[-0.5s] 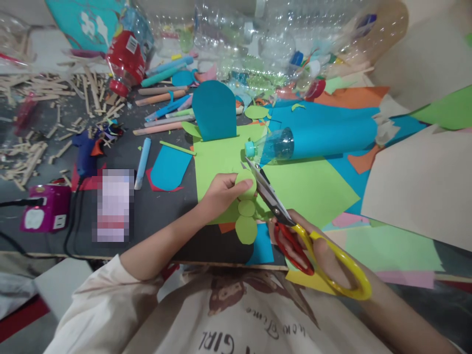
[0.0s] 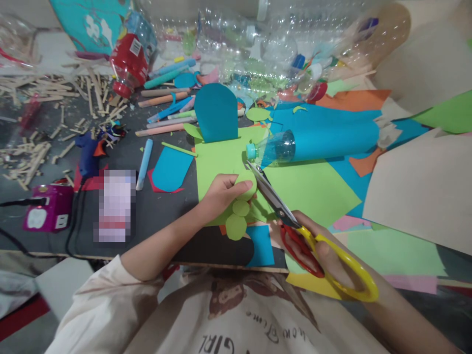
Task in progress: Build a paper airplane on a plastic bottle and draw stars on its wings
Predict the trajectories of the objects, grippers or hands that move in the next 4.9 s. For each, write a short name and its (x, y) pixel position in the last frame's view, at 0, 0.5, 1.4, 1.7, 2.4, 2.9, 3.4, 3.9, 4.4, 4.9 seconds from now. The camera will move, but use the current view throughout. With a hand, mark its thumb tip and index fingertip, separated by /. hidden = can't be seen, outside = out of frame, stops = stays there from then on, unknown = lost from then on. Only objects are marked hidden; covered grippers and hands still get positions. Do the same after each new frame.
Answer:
scissors with red and yellow handles: hidden (303, 228) (365, 183) stops
green paper propeller cutout: (240, 206) (238, 204) (254, 171) (230, 135) (256, 164) (266, 166) stops
left hand: (263, 184)/(250, 200) (262, 183)/(249, 199) (237, 165)/(222, 163) (223, 155)/(202, 158) (260, 176)/(245, 178) (272, 192)/(250, 188) (275, 196)/(253, 198) (202, 162)/(204, 176) (110, 159)/(89, 164) (105, 145)/(84, 154)

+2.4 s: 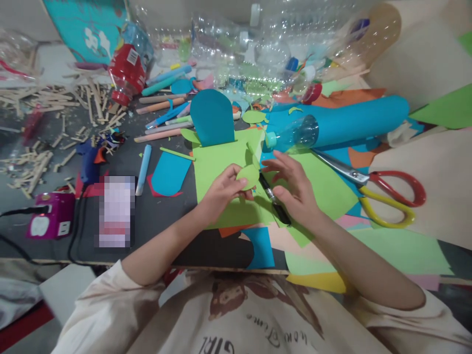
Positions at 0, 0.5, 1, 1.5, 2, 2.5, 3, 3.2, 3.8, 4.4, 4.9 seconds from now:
green paper propeller cutout: (252, 167) (262, 169) (263, 175) (266, 173) (263, 172) (263, 171) (265, 166) stops
dark blue hot glue gun: (94, 152) (94, 152) (94, 152) (94, 152) (92, 150) (90, 149) (144, 111) (201, 137) (219, 154) (220, 156) (209, 152)
left hand: (256, 179)/(242, 181) (269, 194)/(248, 191) (272, 198)/(251, 200) (199, 166)/(201, 180) (110, 166)/(90, 171) (105, 152)/(85, 162) (175, 150)/(151, 134) (204, 167)/(183, 149) (214, 173)/(202, 159) (212, 174)/(203, 161) (210, 171)/(195, 151)
right hand: (272, 187)/(268, 154) (264, 190)/(266, 152) (260, 190)/(255, 161) (262, 184)/(259, 155) (260, 185)/(257, 152) (261, 185)/(257, 151) (262, 182)/(259, 146) (261, 182)/(258, 145) (259, 184)/(259, 139) (260, 183)/(259, 140) (261, 183)/(264, 136)

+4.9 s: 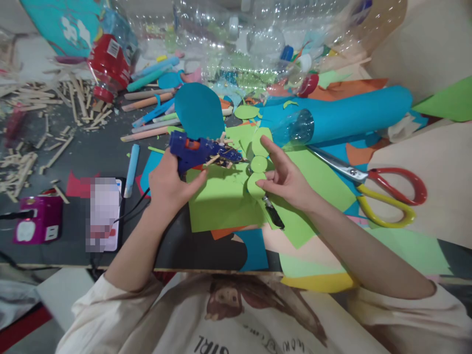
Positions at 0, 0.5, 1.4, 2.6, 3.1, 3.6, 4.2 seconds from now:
dark blue hot glue gun: (199, 151) (211, 156) (206, 153) (213, 160) (213, 159) (209, 155) (211, 158)
left hand: (203, 171)/(186, 150) (204, 172)/(199, 161) (198, 171)/(193, 152) (201, 174)/(199, 163) (201, 173)/(199, 162) (200, 171)/(198, 156) (200, 172)/(199, 156)
right hand: (254, 183)/(257, 134) (254, 183)/(256, 134) (251, 186)/(252, 135) (251, 187)/(250, 137) (252, 187)/(250, 138) (250, 188)/(248, 140) (252, 186)/(252, 136)

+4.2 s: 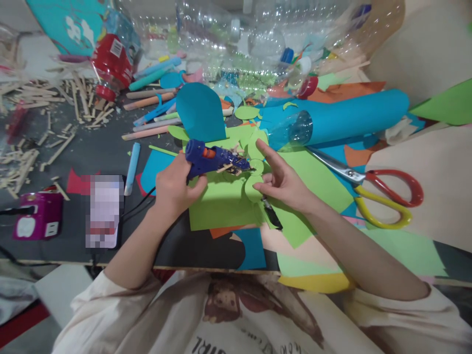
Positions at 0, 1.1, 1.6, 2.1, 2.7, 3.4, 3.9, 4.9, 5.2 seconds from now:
green paper propeller cutout: (256, 166) (255, 168) (255, 168) (255, 167) (248, 175) (231, 156) (234, 158) (234, 163) (233, 154)
plastic bottle wrapped in blue paper: (333, 120) (333, 120) (333, 120) (333, 120) (333, 120) (329, 118) (312, 154) (300, 160) (306, 157)
dark blue hot glue gun: (210, 157) (194, 147) (135, 144) (69, 142) (70, 152) stops
left hand: (199, 171)/(199, 155) (194, 164)/(184, 151) unknown
right hand: (250, 185)/(252, 136) (249, 187)/(248, 138) (249, 187)/(249, 136) (250, 185)/(253, 133) (243, 193)/(248, 138) (302, 141)/(306, 101) (286, 171)/(284, 147) (275, 175)/(280, 151) (279, 170)/(287, 148)

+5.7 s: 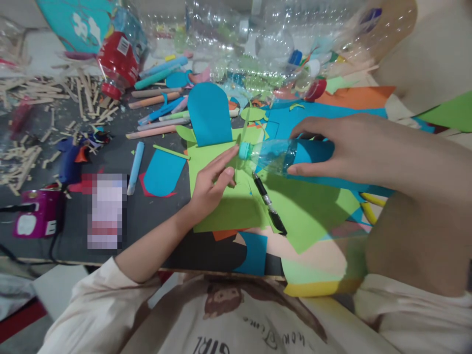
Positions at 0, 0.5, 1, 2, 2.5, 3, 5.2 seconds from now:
green paper propeller cutout: (240, 150) (225, 147) (207, 173) (220, 158) (221, 156) (222, 145) (201, 159)
plastic bottle wrapped in blue paper: (314, 155) (299, 153) (275, 175) (296, 158) (297, 157) (296, 155) (273, 173)
left hand: (232, 167)/(241, 148) (211, 168)/(229, 135) (203, 142)/(230, 134) (217, 150)/(225, 148) (215, 150)/(223, 147) (214, 162)/(229, 127) (195, 148)/(212, 133)
right hand: (285, 168)/(294, 145) (272, 162)/(271, 137) (253, 191)/(251, 168) (267, 175)/(259, 146) (269, 174)/(260, 145) (265, 170)/(263, 139) (244, 183)/(242, 158)

